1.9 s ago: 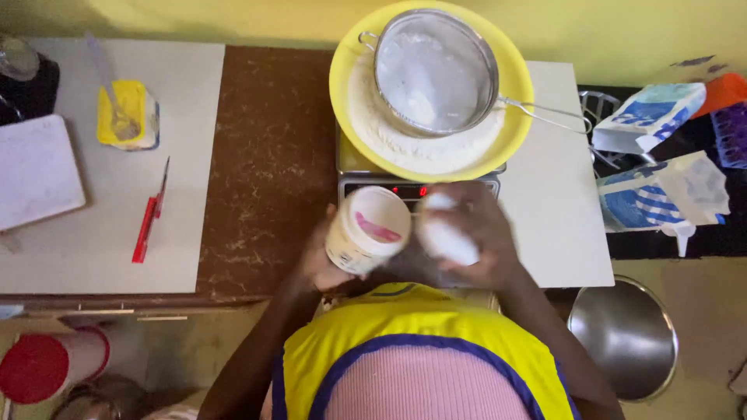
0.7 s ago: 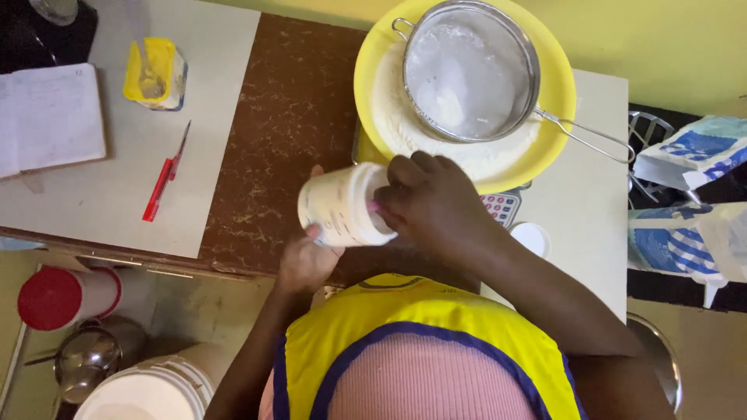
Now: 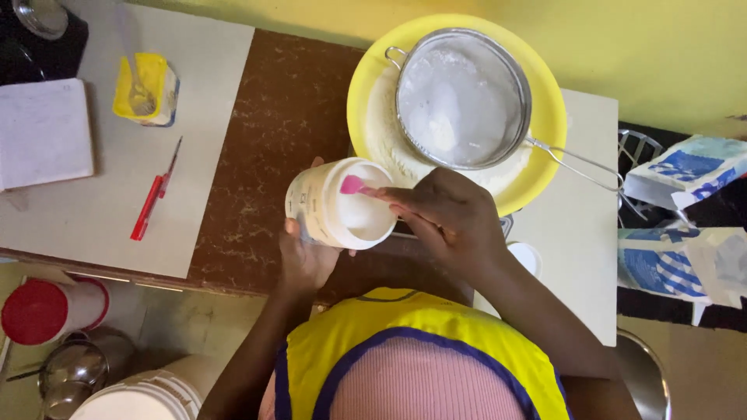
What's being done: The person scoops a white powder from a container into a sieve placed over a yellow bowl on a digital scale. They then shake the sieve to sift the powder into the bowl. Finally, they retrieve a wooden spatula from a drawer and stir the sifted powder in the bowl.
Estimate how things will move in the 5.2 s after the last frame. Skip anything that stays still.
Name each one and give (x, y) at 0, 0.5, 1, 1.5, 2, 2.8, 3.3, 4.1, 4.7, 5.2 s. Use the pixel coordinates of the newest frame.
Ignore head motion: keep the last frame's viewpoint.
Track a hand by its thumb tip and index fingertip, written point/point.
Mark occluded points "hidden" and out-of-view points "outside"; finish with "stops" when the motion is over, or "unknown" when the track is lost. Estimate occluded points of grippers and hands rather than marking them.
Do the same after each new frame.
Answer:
white plastic powder container: (338, 204) (371, 153) (384, 118) (386, 123) (370, 116) (390, 144) (366, 135) (389, 151) (385, 147) (383, 145)
pink measuring spoon: (361, 188) (419, 146) (470, 110) (455, 124) (458, 124) (437, 161) (469, 125) (439, 161) (463, 143) (466, 128)
left hand: (275, 214)/(317, 164) (332, 165)/(351, 135) (349, 138)/(367, 121) (354, 141)/(369, 124) (337, 141)/(355, 119) (364, 162)/(369, 149) (343, 150)/(356, 144) (372, 163)/(376, 152) (366, 157)/(371, 150) (360, 157)/(364, 150)
right hand: (395, 208)/(380, 190) (422, 167)/(408, 164) (511, 108)/(491, 94) (493, 117)/(473, 108) (478, 134)/(471, 114) (454, 156)/(434, 147) (506, 128)/(493, 114) (443, 160)/(431, 148) (501, 142)/(487, 131) (480, 151)/(478, 136)

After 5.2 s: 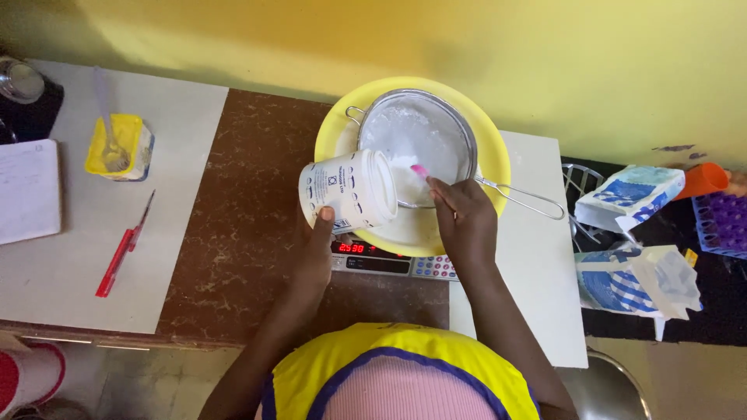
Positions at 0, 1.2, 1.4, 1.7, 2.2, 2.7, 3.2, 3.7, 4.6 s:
white plastic powder container: (348, 191) (337, 189) (340, 195) (343, 198) (358, 200) (338, 193) (352, 197) (352, 196) (360, 203)
pink measuring spoon: (421, 173) (430, 173) (425, 170) (391, 184) (409, 206) (427, 176) (399, 197) (410, 197) (405, 208)
left hand: (326, 203)/(331, 196) (314, 205)/(325, 190) (318, 210)/(328, 194) (321, 212)/(331, 200) (343, 203)/(345, 193) (316, 208)/(324, 193) (326, 209)/(328, 199) (335, 207)/(338, 194) (343, 219)/(342, 208)
right hand: (436, 192)/(433, 178) (456, 181)/(451, 168) (440, 188)/(435, 175) (419, 208)/(413, 191) (426, 198)/(411, 190) (442, 184)/(441, 168) (415, 195)/(406, 185) (438, 187)/(426, 183) (411, 209)/(397, 198)

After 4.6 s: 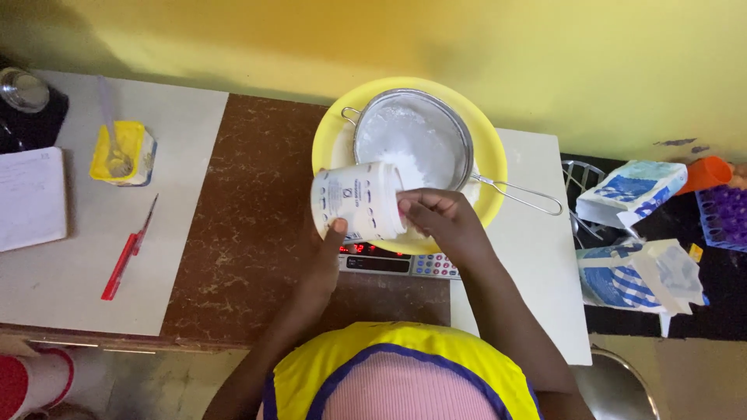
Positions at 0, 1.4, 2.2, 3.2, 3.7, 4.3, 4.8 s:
white plastic powder container: (357, 202) (364, 207) (340, 194) (338, 196) (359, 208) (342, 196) (342, 196)
pink measuring spoon: (403, 207) hidden (414, 164) (422, 172) (422, 174) (420, 178) (393, 170)
left hand: (341, 218)/(340, 208) (350, 214)/(338, 189) (323, 205)/(319, 194) (319, 215)/(309, 198) (341, 214)/(333, 197) (325, 209)/(317, 193) (326, 204)/(332, 198)
right hand: (408, 207)/(394, 197) (417, 210)/(401, 204) (439, 183)/(432, 171) (441, 176)/(437, 163) (401, 212)/(389, 206) (457, 177)/(444, 171) (425, 190)/(417, 176)

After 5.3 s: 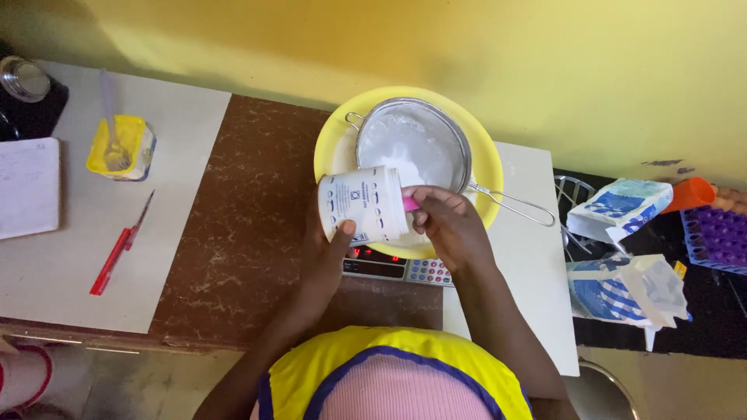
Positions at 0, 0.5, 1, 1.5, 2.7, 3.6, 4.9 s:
white plastic powder container: (362, 205) (337, 196) (355, 207) (354, 201) (362, 206) (353, 205) (342, 198)
pink measuring spoon: (410, 203) (421, 178) (417, 186) (413, 194) (413, 201) (396, 197) (412, 159)
left hand: (350, 217)/(326, 184) (324, 208)/(316, 195) (341, 209)/(330, 191) (340, 215)/(328, 193) (347, 216)/(321, 184) (337, 210)/(333, 199) (325, 212)/(326, 203)
right hand: (421, 199)/(408, 193) (432, 183)/(429, 172) (398, 209)/(387, 200) (442, 186)/(437, 186) (430, 194)/(418, 189) (398, 205)/(392, 196) (429, 189)/(422, 177)

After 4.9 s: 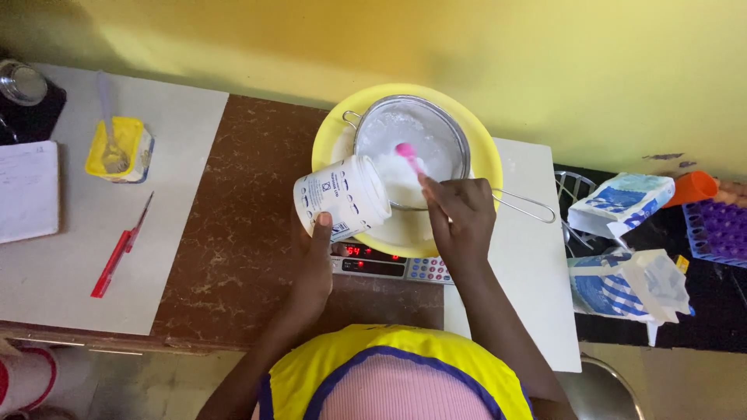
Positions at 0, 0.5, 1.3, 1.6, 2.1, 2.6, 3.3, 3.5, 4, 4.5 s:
white plastic powder container: (341, 199) (369, 215) (341, 201) (351, 204) (359, 205) (344, 202) (367, 214) (356, 206) (342, 199) (348, 202)
pink measuring spoon: (411, 159) (413, 162) (416, 167) (393, 196) (412, 205) (416, 177) (412, 197) (411, 202) (419, 176) (391, 194)
left hand: (324, 214)/(325, 204) (357, 224)/(331, 187) (323, 209)/(325, 200) (335, 212)/(328, 198) (342, 216)/(332, 193) (328, 207)/(330, 200) (351, 224)/(330, 188) (339, 219)/(327, 193) (326, 213)/(316, 195) (335, 218)/(327, 201)
right hand: (429, 190)/(422, 178) (415, 213)/(396, 206) (430, 186)/(425, 175) (399, 203)/(394, 190) (428, 198)/(420, 196) (436, 187)/(429, 177) (416, 215)/(397, 211) (434, 195)/(425, 191) (439, 181)/(434, 172) (401, 201)/(392, 188)

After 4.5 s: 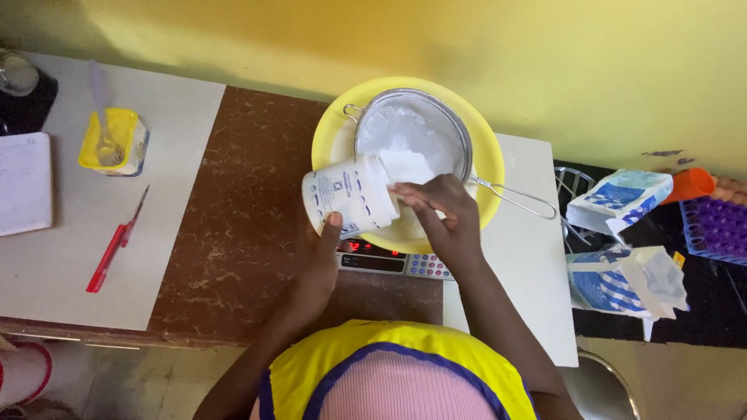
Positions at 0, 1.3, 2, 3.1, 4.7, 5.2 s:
white plastic powder container: (349, 197) (321, 233) (323, 284) (369, 298) hidden hidden
white round lid: (470, 295) (470, 295) (470, 295) (413, 290) hidden hidden
pink measuring spoon: (393, 189) (418, 204) (333, 273) hidden hidden hidden
metal sieve with wire handle: (413, 146) (413, 146) (413, 146) (413, 146) (422, 128) (416, 126)
left hand: (336, 213)/(327, 195) (303, 252)/(298, 227) (274, 289)/(327, 276) (378, 339)/(330, 264) unknown
right hand: (403, 196)/(395, 183) (447, 210)/(445, 200) (489, 294)/(507, 302) (418, 319)/(409, 241) (475, 140)/(480, 136) (480, 127)/(481, 124)

